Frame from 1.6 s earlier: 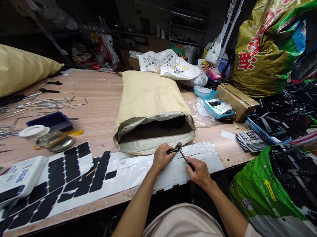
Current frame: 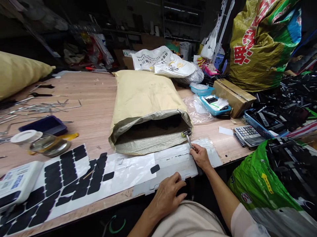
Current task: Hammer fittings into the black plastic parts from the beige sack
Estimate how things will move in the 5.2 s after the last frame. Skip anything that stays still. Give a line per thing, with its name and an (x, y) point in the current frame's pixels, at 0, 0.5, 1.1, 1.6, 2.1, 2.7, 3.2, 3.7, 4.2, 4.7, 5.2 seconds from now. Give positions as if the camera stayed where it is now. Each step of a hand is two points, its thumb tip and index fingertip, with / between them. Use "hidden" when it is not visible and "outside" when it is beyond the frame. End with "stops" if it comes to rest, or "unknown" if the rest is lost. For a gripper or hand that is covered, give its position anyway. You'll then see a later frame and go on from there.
small hammer with black grip: (191, 147) (190, 144) (190, 144) (190, 144) (187, 156) (182, 160) (191, 143) stops
black plastic part: hidden hidden (159, 131) (172, 151) (172, 150) (170, 151) (172, 151) (183, 192) hidden hidden hidden
black plastic part: hidden hidden hidden hidden hidden hidden hidden hidden (163, 133) (165, 133) (171, 150)
left hand: (183, 194)/(186, 187) (162, 125)/(162, 130) (164, 133)/(161, 134) (173, 153)/(172, 151) (173, 152)/(172, 152) (173, 152)/(172, 153) (173, 152)/(172, 151) (183, 195)/(183, 194) (168, 130)/(166, 132) (168, 133)/(166, 134) (172, 152)/(171, 150)
right hand: (191, 149)/(188, 145) (190, 149)/(187, 146) (190, 149)/(187, 146) (190, 149)/(187, 145) (189, 164)/(185, 156) (186, 167)/(181, 160) (190, 145)/(188, 143) stops

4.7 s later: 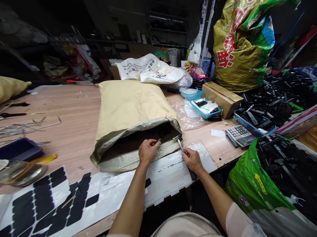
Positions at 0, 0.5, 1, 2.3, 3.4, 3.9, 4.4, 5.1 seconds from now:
small hammer with black grip: (182, 150) (183, 151) (178, 164) (185, 153) (182, 154) (182, 154) (178, 158) (171, 162)
black plastic part: (156, 142) (163, 161) (162, 160) (164, 162) hidden hidden hidden hidden
left hand: (159, 142)/(157, 143) (165, 162)/(164, 160) (164, 161)/(165, 158) (165, 164)/(166, 161) (163, 133)/(161, 138) (160, 153)/(159, 151) (162, 156)/(163, 153) (161, 156)/(163, 155)
right hand: (182, 153)/(180, 151) (183, 153)/(180, 151) (181, 171)/(177, 164) (184, 156)/(181, 153) (182, 158)/(179, 155) (182, 158)/(179, 155) (180, 163)/(176, 157) (174, 167)/(170, 160)

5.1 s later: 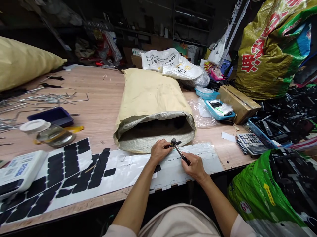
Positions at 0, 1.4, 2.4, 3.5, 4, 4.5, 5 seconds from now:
small hammer with black grip: (181, 154) (190, 149) (187, 150) (182, 152) (191, 149) stops
black plastic part: hidden (173, 126) (171, 143) (170, 143) (172, 149) hidden hidden
left hand: (171, 147)/(173, 146) (176, 127)/(175, 125) (172, 145)/(173, 142) (172, 144)/(173, 142) (174, 152)/(175, 149) (180, 202)/(182, 198) (179, 128)/(177, 126)
right hand: (184, 160)/(180, 152) (190, 152)/(187, 148) (187, 155)/(184, 150) (184, 157)/(181, 150) (189, 149)/(188, 144) stops

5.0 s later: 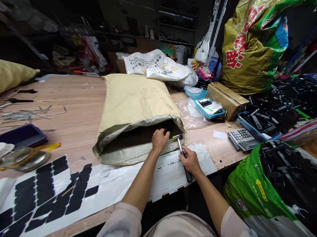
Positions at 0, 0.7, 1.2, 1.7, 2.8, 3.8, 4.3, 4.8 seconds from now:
small hammer with black grip: (182, 152) (182, 151) (182, 152) (174, 159) (183, 151) (184, 150) (184, 150) (183, 155)
black plastic part: (165, 132) (164, 142) (163, 152) (160, 153) (175, 199) hidden hidden hidden
black plastic part: hidden hidden hidden hidden hidden hidden (165, 145) (165, 158)
left hand: (169, 132)/(167, 130) (163, 145)/(163, 144) (162, 155)/(163, 151) (162, 155)/(164, 151) (171, 205)/(174, 205) (173, 130)/(172, 132) (166, 147)/(166, 146) (164, 160)/(165, 156)
right hand: (180, 155)/(179, 148) (180, 154)/(179, 147) (181, 157)/(179, 149) (178, 165)/(174, 156) (181, 153)/(179, 149) (182, 152)/(180, 147) (182, 152)/(180, 148) (181, 161)/(180, 153)

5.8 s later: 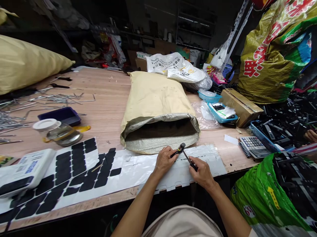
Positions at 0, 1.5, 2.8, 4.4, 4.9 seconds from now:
small hammer with black grip: (189, 159) (196, 148) (186, 159) (194, 150) (193, 149)
left hand: (176, 154)/(178, 152) (176, 137)/(175, 137) (176, 152)/(177, 150) (184, 127)/(183, 128) (178, 137)/(177, 136)
right hand: (191, 166)/(187, 156) (194, 150)/(192, 145) (188, 164)/(184, 156) (192, 149)/(189, 148) (192, 149)/(190, 148)

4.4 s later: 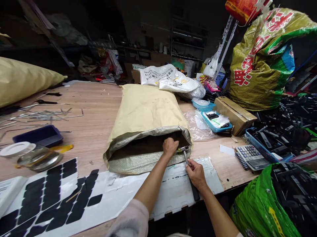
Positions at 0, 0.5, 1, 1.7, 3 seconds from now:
small hammer with black grip: (188, 165) (187, 164) (188, 165) (181, 171) (181, 168)
black plastic part: hidden (171, 148) (171, 163) (168, 164) (179, 231)
left hand: (178, 139)/(177, 141) (171, 151)/(170, 150) (168, 166)/(170, 161) (168, 166)/(169, 162) outside/(178, 235)
right hand: (186, 165)/(184, 163) (187, 165)/(184, 163) (187, 170)/(185, 165) (182, 177)/(178, 169) (182, 173)/(178, 169)

